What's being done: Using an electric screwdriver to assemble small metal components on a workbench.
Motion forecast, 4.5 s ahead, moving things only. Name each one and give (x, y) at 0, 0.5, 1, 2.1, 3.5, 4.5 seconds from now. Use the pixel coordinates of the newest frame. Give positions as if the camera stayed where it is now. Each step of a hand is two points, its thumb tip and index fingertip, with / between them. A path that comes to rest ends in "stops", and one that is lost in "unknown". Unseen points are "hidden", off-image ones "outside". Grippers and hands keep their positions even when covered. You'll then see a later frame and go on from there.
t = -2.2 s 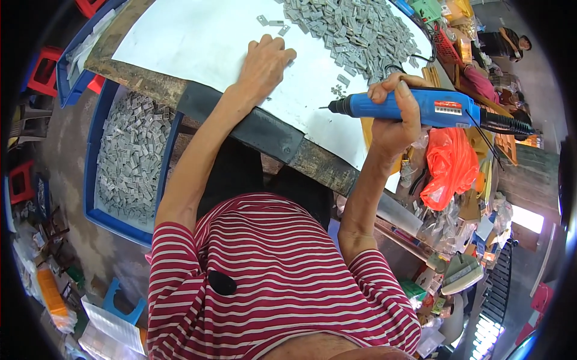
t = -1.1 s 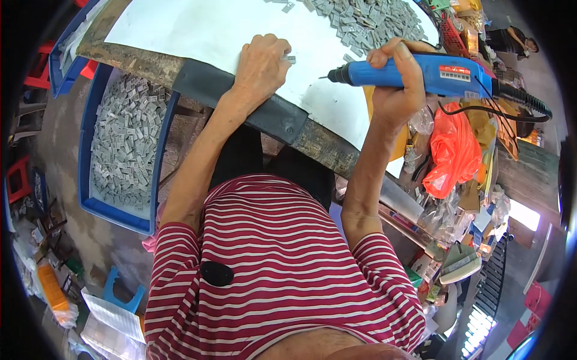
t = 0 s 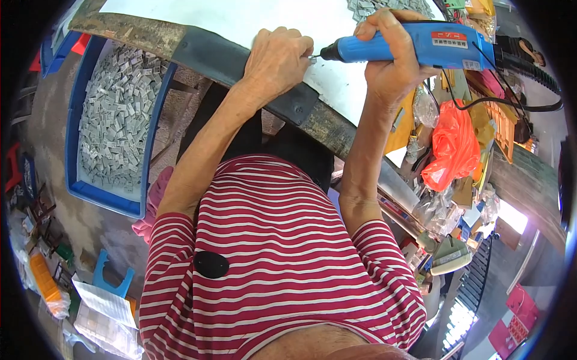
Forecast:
blue electric screwdriver: (417, 46) (412, 44) (408, 40) (427, 55) (431, 79) (439, 82)
small grey metal plate: (312, 60) (313, 60) (313, 60) (312, 60) (126, 58) hidden
left hand: (305, 60)/(304, 53) (306, 59)/(303, 54) (305, 58)/(304, 52) (306, 59)/(304, 52) (126, 61)/(121, 54) (311, 69)/(314, 61)
right hand: (388, 19)/(388, 14) (384, 18)/(382, 13) (385, 14)/(396, 5) (380, 24)/(402, 11) (416, 54)/(420, 45) (441, 63)/(444, 49)

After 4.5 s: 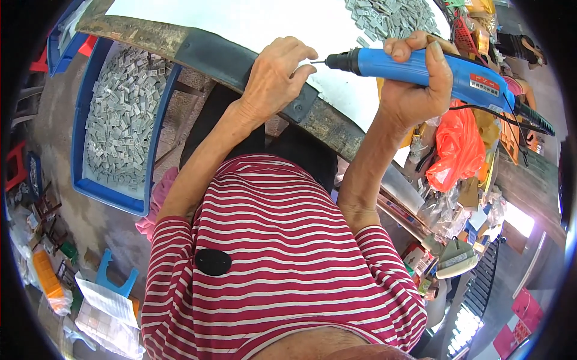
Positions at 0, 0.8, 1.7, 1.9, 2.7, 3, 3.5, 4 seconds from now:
blue electric screwdriver: (435, 73) (438, 72) (444, 74) (450, 80) (446, 94) (445, 100) (441, 104) (440, 101)
small grey metal plate: hidden hidden outside outside (311, 7) (318, 29) hidden hidden
left hand: (310, 68)/(312, 59) (312, 67)/(309, 61) (306, 61)/(306, 48) (291, 15)/(294, 3) (306, 6)/outside (312, 27)/(319, 18) (315, 38)/(321, 34) (318, 62)/(323, 53)
right hand: (435, 53)/(437, 39) (443, 56)/(443, 41) (447, 56)/(448, 42) (451, 66)/(451, 48) (440, 74)/(441, 60) (439, 79)/(441, 68) (434, 81)/(437, 75) (434, 80)/(438, 73)

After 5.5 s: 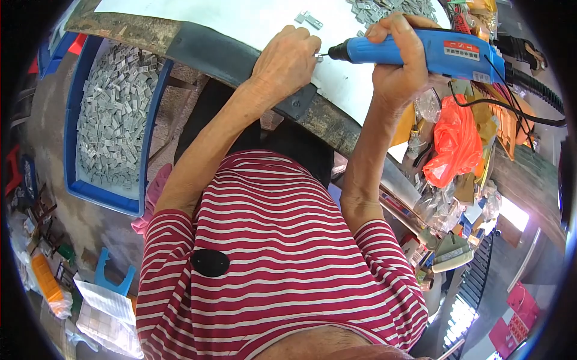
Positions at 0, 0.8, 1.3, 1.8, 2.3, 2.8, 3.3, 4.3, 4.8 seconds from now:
blue electric screwdriver: (424, 52) (417, 48) (411, 38) (412, 41) (447, 86) (445, 107) (448, 110) (442, 91) (444, 88)
small grey metal plate: (319, 58) (319, 59) (319, 58) (319, 59) (318, 59) (316, 57) (317, 58) (315, 50) (108, 87)
left hand: (313, 57)/(311, 51) (311, 57)/(310, 50) (310, 56)/(309, 51) (311, 56)/(309, 51) (311, 58)/(308, 50) (310, 56)/(306, 48) (309, 58)/(305, 50) (306, 55)/(310, 44) (107, 92)/(101, 82)
right hand: (400, 22)/(407, 18) (388, 22)/(396, 15) (398, 30)/(409, 22) (370, 17)/(394, 10) (433, 56)/(441, 37) (441, 82)/(444, 74) (442, 86)/(450, 81) (434, 65)/(443, 62) (440, 65)/(441, 58)

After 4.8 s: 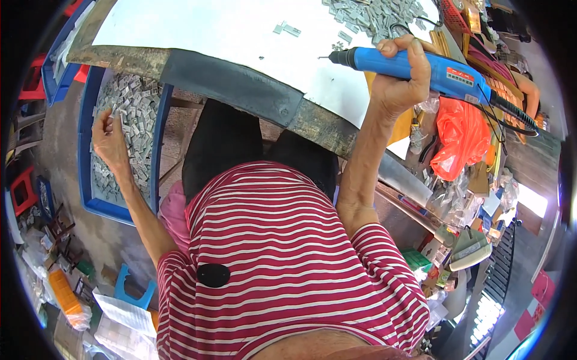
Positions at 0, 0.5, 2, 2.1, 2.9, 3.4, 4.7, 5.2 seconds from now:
left hand: (114, 117)/(108, 109) (306, 69)/(306, 53) (314, 65)/(311, 58) (314, 65)/(311, 58) (311, 64)/(312, 58) (316, 63)/(312, 58) stops
right hand: (415, 47)/(416, 40) (423, 53)/(421, 43) (424, 55)/(421, 46) (423, 56)/(418, 47) (419, 55)/(419, 47) (425, 57)/(424, 49) stops

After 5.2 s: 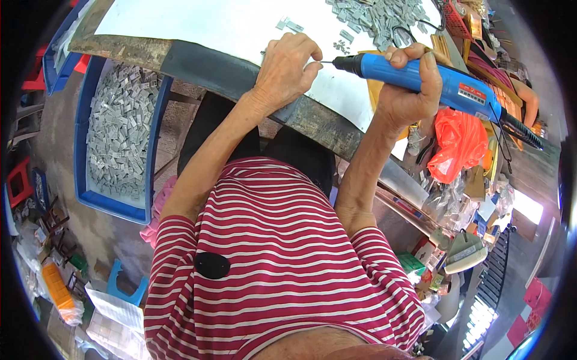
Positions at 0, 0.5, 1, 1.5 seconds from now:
blue electric screwdriver: (431, 81) (434, 87) (431, 88) (421, 64)
small grey metal plate: (295, 26) (301, 39) (306, 51) (300, 56)
left hand: (318, 65)/(314, 58) (296, 31)/(304, 22) (302, 46)/(305, 40) (295, 59)/(297, 48)
right hand: (428, 59)/(432, 52) (433, 68)/(439, 58) (430, 68)/(434, 59) (405, 39)/(407, 32)

